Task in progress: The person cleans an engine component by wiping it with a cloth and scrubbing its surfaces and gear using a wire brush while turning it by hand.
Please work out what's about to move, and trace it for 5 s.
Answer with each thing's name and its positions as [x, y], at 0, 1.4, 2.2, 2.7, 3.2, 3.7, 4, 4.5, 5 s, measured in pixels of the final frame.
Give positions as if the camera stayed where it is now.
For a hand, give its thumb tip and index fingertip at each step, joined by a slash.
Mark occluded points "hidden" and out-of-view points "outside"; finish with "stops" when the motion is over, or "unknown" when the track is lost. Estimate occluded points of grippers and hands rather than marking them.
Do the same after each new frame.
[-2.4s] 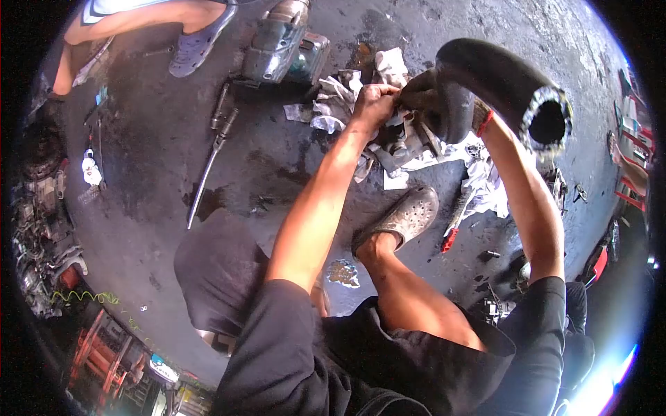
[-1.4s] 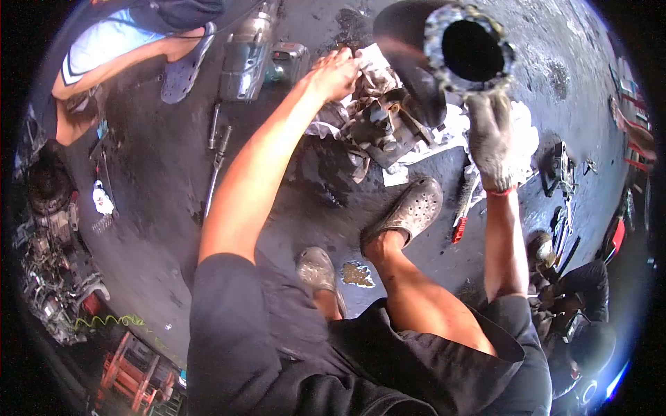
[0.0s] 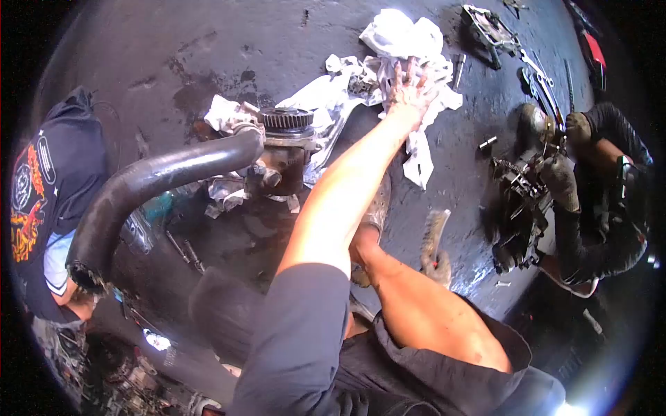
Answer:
wire brush with red handle: [434, 241] [365, 184] [493, 188] [493, 183] [462, 181] [295, 166] [324, 171] [287, 158] [319, 177]
large white cloth: [410, 73] [402, 148] [402, 148] [412, 140] [399, 149] stops
left hand: [429, 115]/[439, 87] [197, 218]/[188, 193] [147, 160]/[143, 151] [425, 196]/[428, 167] [397, 214]/[392, 197] [58, 253]/[89, 180] [81, 255]/[95, 230] [129, 257]/[104, 239] [91, 248]/[91, 224]
right hand: [423, 255]/[432, 256] [393, 223]/[380, 193] [510, 224]/[503, 213] [521, 223]/[509, 207] [472, 227]/[472, 203] [359, 207]/[329, 177] [362, 208]/[341, 179] [337, 199]/[306, 168] [350, 203]/[328, 174]

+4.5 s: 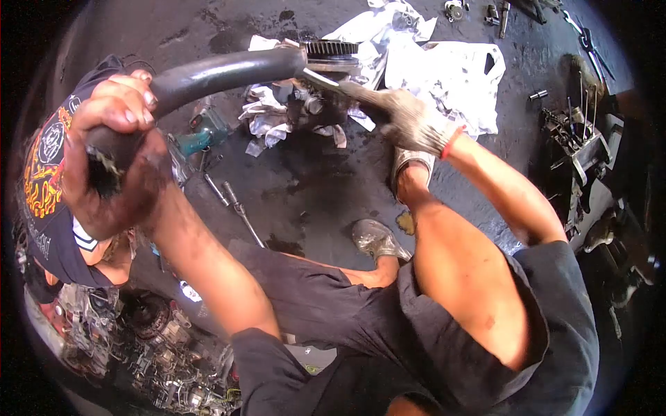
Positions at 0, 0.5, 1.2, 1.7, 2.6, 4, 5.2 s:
geared engine pump with black hose: [321, 85] [316, 86] [311, 86] [307, 91] [275, 110] [309, 98] [314, 88]
wire brush with red handle: [331, 86] [362, 106] [349, 100] [322, 95] [306, 83] [357, 104] [330, 87]
left hand: [148, 147]/[123, 122] [110, 148]/[114, 122] [77, 158]/[112, 130] [77, 150]/[99, 124] [81, 171]/[69, 149] [170, 158]/[135, 136] [85, 142]/[111, 105]
right hand: [384, 125]/[351, 91] [398, 129]/[374, 96] [396, 123]/[368, 98] [374, 134]/[350, 103] [310, 90]/[315, 79] [391, 132]/[374, 106] [382, 129]/[360, 98]

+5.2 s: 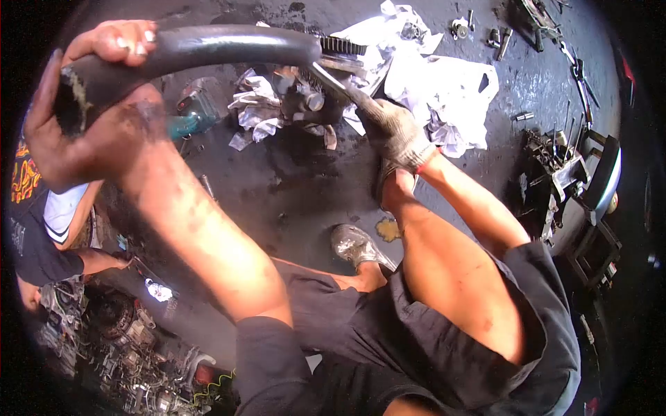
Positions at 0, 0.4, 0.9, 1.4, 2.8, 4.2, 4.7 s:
geared engine pump with black hose: [321, 83] [325, 88] [200, 152] [157, 169] [216, 160] [168, 159] [142, 147]
wire brush with red handle: [335, 85] [333, 83] [294, 91] [262, 68] [289, 71] [352, 91] [342, 94]
left hand: [69, 91]/[114, 47] [88, 87]/[121, 45] unknown
right hand: [381, 134]/[364, 100] [382, 141]/[364, 104] [369, 146]/[337, 109] [342, 113]/[310, 84] [359, 109]/[335, 85] [391, 121]/[364, 91] [389, 124]/[365, 96]

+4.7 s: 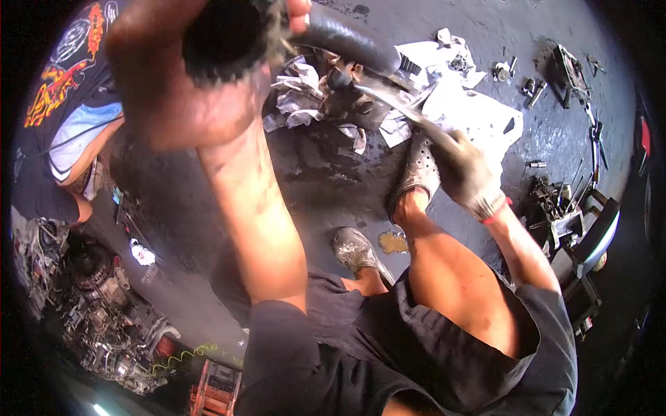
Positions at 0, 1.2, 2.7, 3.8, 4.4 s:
geared engine pump with black hose: [362, 88] [381, 89] [410, 88] [409, 93] [417, 80]
wire brush with red handle: [395, 106] [399, 116] [470, 160] [488, 174] [507, 148]
left hand: [299, 21]/outside [144, 3]/outside [433, 63]/[422, 60] [506, 93]/[509, 87] [466, 132]/[479, 113]
right hand: [430, 144]/[416, 113] [433, 164]/[423, 131] [484, 193]/[479, 179] [496, 208]/[492, 196] [520, 189]/[518, 168]

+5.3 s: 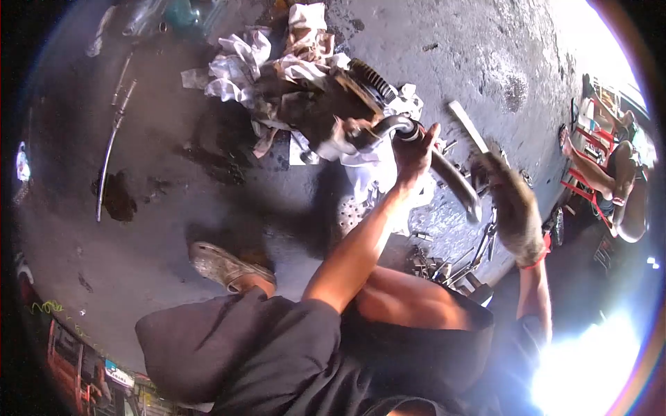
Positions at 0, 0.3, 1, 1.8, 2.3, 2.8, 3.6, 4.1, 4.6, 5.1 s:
geared engine pump with black hose: [352, 109] [351, 121] [360, 125] [353, 120] [360, 122] [356, 123] [360, 121] [362, 125] [365, 144] [365, 144]
wire brush with red handle: [470, 133] [442, 118] [362, 93] [332, 74] outside [377, 106] [438, 94] [465, 91] [464, 144] [453, 164]
grease-stained rag: [308, 36] [308, 36] [308, 36] [308, 36] [308, 36] [308, 36] [305, 38] [398, 74] [411, 89] [385, 25]
left hand: [437, 132]/[426, 135] [416, 171]/[402, 159] [411, 176]/[395, 164] [414, 170]/[401, 167] [412, 178]/[400, 172] [413, 175]/[399, 163] [414, 177]/[402, 170] [410, 188]/[402, 180] [415, 141]/[419, 125] [400, 74]/[391, 62]
right hand: [496, 184]/[489, 152] [483, 183]/[474, 141] [404, 140]/[382, 103] [356, 107]/[351, 83] [435, 92]/[397, 61] [408, 150]/[380, 114] outside [494, 115]/[482, 112] [496, 166]/[482, 157] [460, 194]/[454, 192]

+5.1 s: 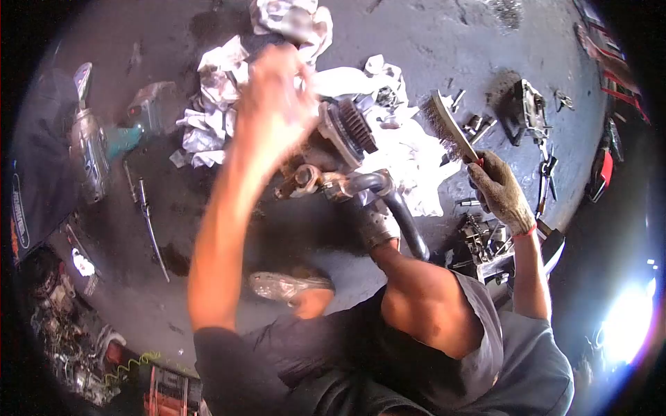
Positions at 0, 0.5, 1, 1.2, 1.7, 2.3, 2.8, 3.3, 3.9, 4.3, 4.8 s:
geared engine pump with black hose: [328, 156] [326, 152] [310, 135] [314, 147] [290, 186] [337, 60] [382, 42] [378, 76] [392, 81] [391, 82] [384, 82]
wire brush with red handle: [452, 130] [449, 58] [259, 40] [305, 66] [427, 94] [494, 114] [514, 136] [499, 111] outside outside [372, 15]
grease-stained rag: [291, 23] [363, 103] [363, 103] [363, 103] [363, 103] [363, 103] [363, 103] hidden hidden hidden hidden
left hand: [312, 80]/[296, 75] [398, 180]/[385, 177] [380, 169]/[376, 168] [374, 182]/[373, 177] [334, 218]/[334, 212] [393, 87]/[392, 94] [453, 73]/[451, 84] [438, 107]/[437, 110] [443, 125]/[437, 117] [442, 128]/[439, 125] [446, 126]/[438, 126]
right hand: [470, 165]/[466, 162] [433, 104]/[435, 94] [293, 56]/[292, 39] [331, 94]/[332, 88] [429, 124]/[430, 108] [488, 136]/[478, 142] [513, 161]/[499, 168] [530, 180]/[530, 140] [447, 30]/[435, 8] [476, 43]/[447, 9] [425, 30]/[394, 10]

